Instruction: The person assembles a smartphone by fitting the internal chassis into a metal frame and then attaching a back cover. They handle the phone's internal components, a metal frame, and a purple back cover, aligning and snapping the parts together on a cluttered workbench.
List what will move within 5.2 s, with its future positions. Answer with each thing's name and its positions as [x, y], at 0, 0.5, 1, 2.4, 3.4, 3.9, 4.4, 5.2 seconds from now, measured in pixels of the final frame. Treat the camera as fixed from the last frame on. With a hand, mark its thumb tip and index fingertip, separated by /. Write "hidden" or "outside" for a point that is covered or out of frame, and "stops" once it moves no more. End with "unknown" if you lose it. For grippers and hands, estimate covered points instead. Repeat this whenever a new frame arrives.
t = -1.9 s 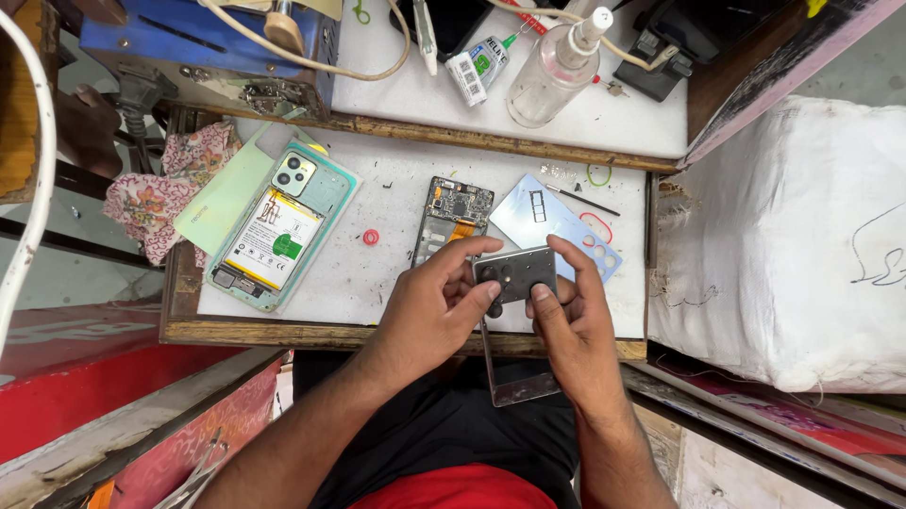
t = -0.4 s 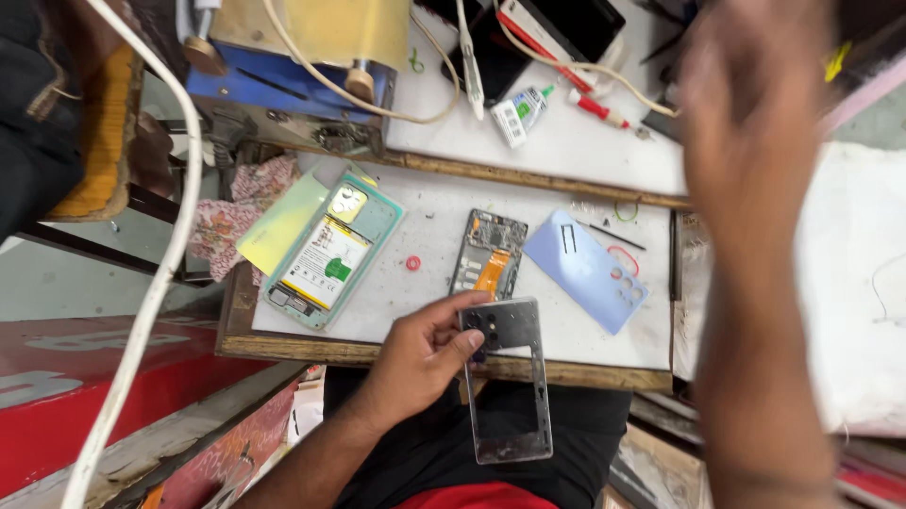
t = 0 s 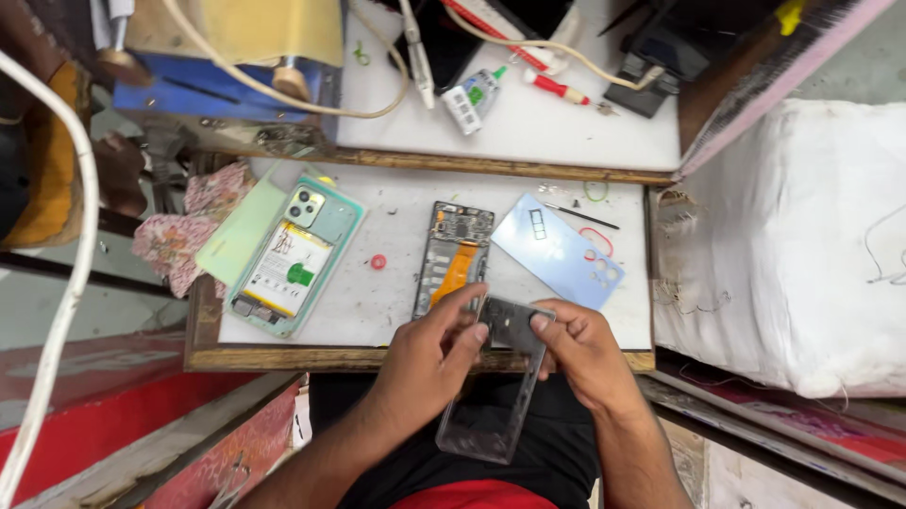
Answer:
dark metal phone frame: [495, 379] [553, 303] [578, 276] stops
green phone with exposed battery: [296, 256] [296, 256] [296, 256] [296, 256] [296, 256] [296, 256] [301, 255] [319, 266]
left hand: [484, 334]/[481, 286] [549, 376]/[536, 307] [535, 320]/[513, 275] [454, 257]/[468, 213] [447, 262]/[460, 207] [334, 281]/[317, 231] [337, 290]/[321, 229] [269, 272]/[342, 231]
right hand: [539, 316]/[522, 315] [629, 277]/[621, 250] [603, 290]/[597, 271] [486, 285]/[478, 252] [471, 298]/[478, 255] [468, 291]/[478, 236] [464, 302]/[476, 244] [451, 321]/[437, 290]

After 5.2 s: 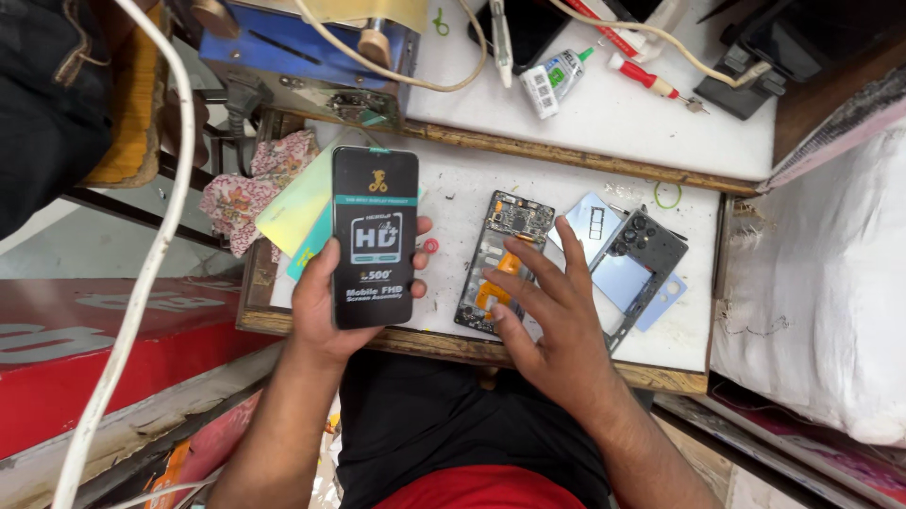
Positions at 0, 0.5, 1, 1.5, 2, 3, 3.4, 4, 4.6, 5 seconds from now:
green phone with exposed battery: [375, 238] [370, 244] [381, 253] [393, 263] [395, 264] [402, 269] [401, 269] stops
left hand: [326, 239]/[397, 206] [308, 250]/[400, 215] [334, 247]/[411, 225] [343, 253]/[424, 231] [344, 256]/[422, 241] [351, 269]/[432, 247] [348, 263]/[432, 245] stops
right hand: [498, 309]/[488, 276] [454, 323]/[443, 285] [417, 368]/[409, 312] [480, 255]/[479, 196] [440, 291]/[481, 211] [398, 299]/[464, 220] [401, 298]/[458, 222] [428, 328]/[459, 230] [437, 338]/[458, 233] [434, 336]/[455, 231]

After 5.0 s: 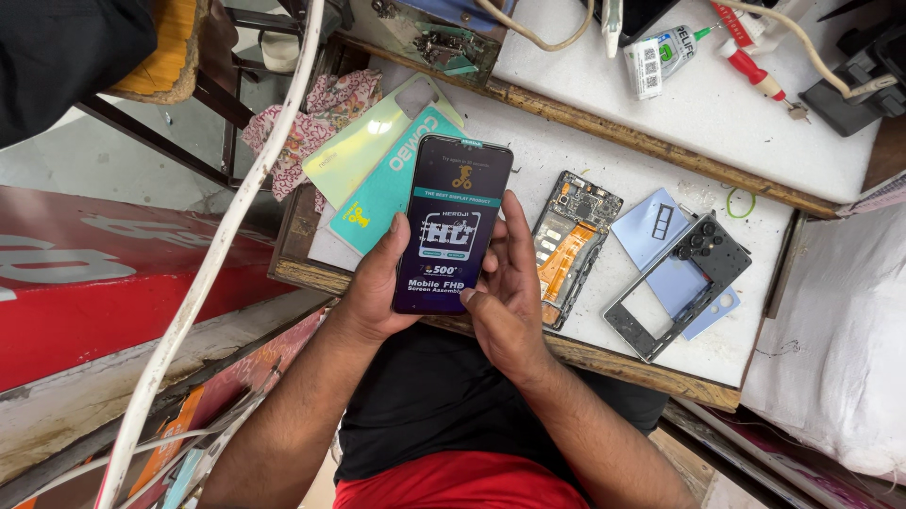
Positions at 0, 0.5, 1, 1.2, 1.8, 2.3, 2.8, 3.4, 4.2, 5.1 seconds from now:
dark metal phone frame: [677, 288] [677, 288] [677, 288] [677, 288] [677, 288] [677, 288] [658, 296] [628, 256] [644, 264] [644, 264]
green phone with exposed battery: [452, 226] [463, 236] [460, 233] [440, 224] [412, 176] [397, 173] stops
left hand: [392, 213]/[483, 213] [406, 229]/[486, 210] [398, 222]/[486, 216] [377, 218]/[458, 188] [429, 219]/[425, 159] [615, 330]/[641, 309] [580, 357]/[605, 337] [648, 288]/[649, 266] [562, 282]/[568, 255] [626, 301]/[632, 268]
right hand: [468, 304]/[508, 196] [432, 259]/[513, 186] [442, 289]/[520, 198] [493, 327]/[511, 275] [699, 357]/[701, 343] [707, 334]/[719, 315] [691, 325]/[675, 297] [647, 290]/[638, 267] [660, 297]/[656, 280] [653, 297]/[653, 280]

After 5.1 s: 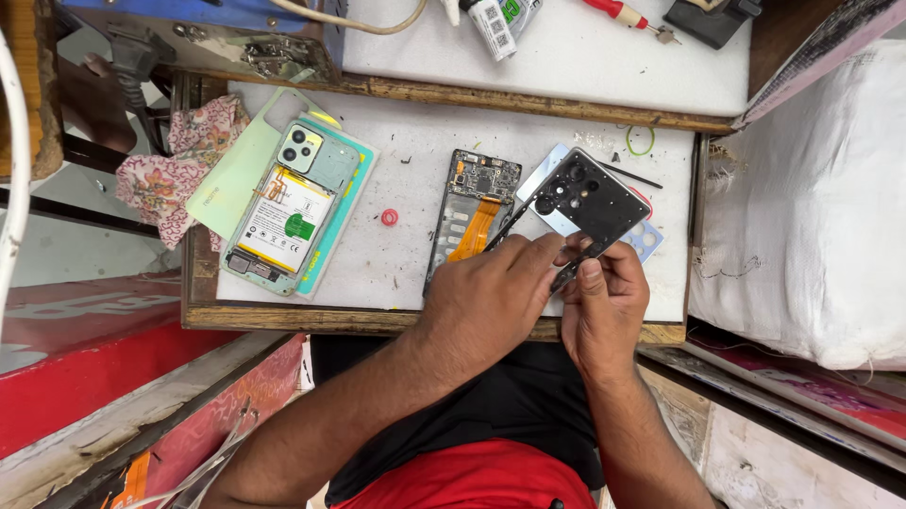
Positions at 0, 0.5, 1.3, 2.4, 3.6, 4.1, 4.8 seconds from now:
dark metal phone frame: [563, 235] [558, 234] [568, 235] [567, 235] [575, 246] [581, 248] [568, 253]
phone chassis with orange flex cable: [471, 226] [471, 226] [471, 226] [471, 226] [471, 226] [453, 208] [450, 208]
left hand: [551, 276]/[549, 242] [562, 274]/[549, 278] [507, 334]/[504, 300] [531, 312]/[532, 298] [441, 264]/[431, 231] [447, 278]/[448, 218] [484, 235]/[478, 187]
right hand: [588, 263]/[587, 246] [583, 263]/[584, 246] [605, 263]/[598, 249] [598, 267]/[592, 254] [617, 261]/[605, 249] [626, 261]/[613, 250] [615, 261]/[601, 252]

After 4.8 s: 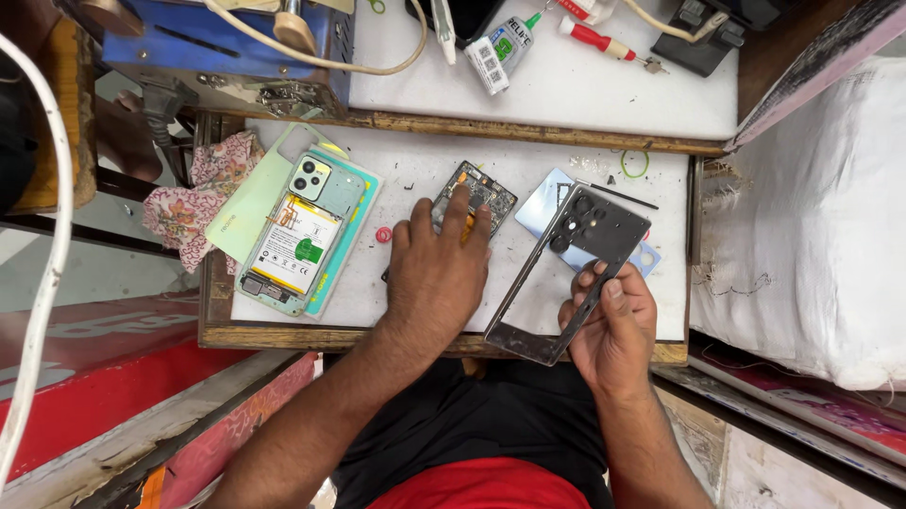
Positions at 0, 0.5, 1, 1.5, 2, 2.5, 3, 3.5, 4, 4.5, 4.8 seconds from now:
dark metal phone frame: [568, 274] [528, 285] [448, 270] [405, 231] [409, 229] [406, 227] [417, 218] [410, 217] [414, 211] stops
phone chassis with orange flex cable: [453, 232] [474, 244] stops
left hand: [487, 257]/[481, 211] [461, 261]/[458, 208] [453, 339]/[412, 251] [396, 315]/[385, 230] [396, 318]/[395, 232] [388, 308]/[393, 225] [407, 303]/[403, 221] [400, 303]/[398, 221] [403, 295]/[400, 214] [403, 296]/[404, 217] [407, 299]/[408, 219]
right hand: [615, 282]/[600, 273] [568, 295]/[561, 284] [531, 297]/[520, 269] [536, 272]/[517, 220] [525, 273]/[516, 235] [539, 272]/[518, 247] [528, 273]/[516, 254] [521, 269]/[515, 255] [522, 268]/[511, 243] [518, 261]/[514, 244] [517, 264]/[520, 250]

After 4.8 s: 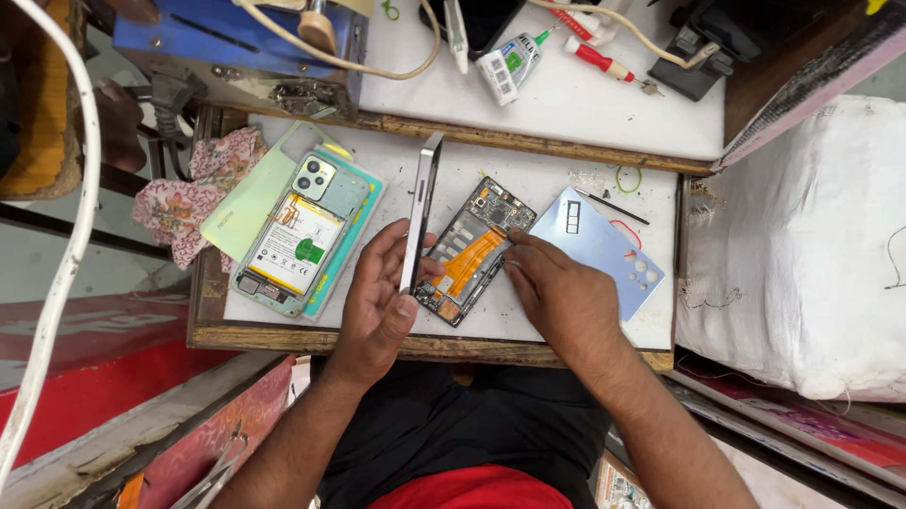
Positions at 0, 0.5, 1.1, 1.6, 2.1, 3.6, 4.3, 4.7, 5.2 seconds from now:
dark metal phone frame: [422, 218] [435, 215] [433, 216] [426, 216] [416, 223] hidden [425, 220] [413, 249] [444, 252]
right hand: [510, 272]/[514, 259] [512, 253]/[518, 239] [522, 264]/[519, 241] [528, 272]/[521, 256] [509, 272]/[508, 255] [515, 275]/[510, 256] [563, 336]/[562, 330] [526, 359]/[521, 309] [482, 305]/[493, 260]

